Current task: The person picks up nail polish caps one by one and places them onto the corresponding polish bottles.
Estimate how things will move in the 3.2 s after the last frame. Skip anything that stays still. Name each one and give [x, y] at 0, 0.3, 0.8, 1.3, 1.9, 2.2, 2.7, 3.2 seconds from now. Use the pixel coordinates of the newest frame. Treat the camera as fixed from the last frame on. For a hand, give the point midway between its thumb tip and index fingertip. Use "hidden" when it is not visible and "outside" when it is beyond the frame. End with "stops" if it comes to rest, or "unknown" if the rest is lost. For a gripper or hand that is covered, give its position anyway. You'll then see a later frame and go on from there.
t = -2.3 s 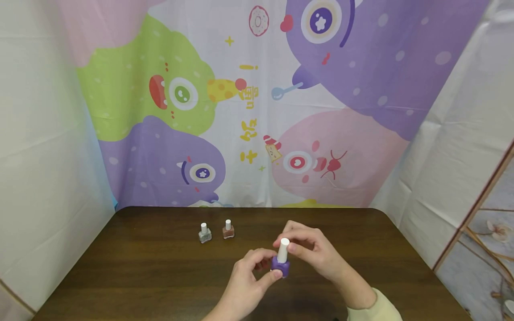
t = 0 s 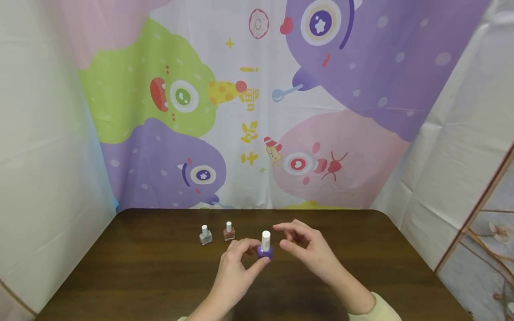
purple nail polish bottle with white cap: [265, 250] [254, 243] [233, 232] [223, 231] [220, 235] [218, 239] [217, 242] [217, 244]
left hand: [264, 248] [252, 242] [233, 231] [225, 231] [220, 236] [218, 240] [217, 242] [213, 239]
right hand: [275, 231] [280, 231] [288, 236] [290, 244] [293, 257] [293, 258] [293, 258] [297, 256]

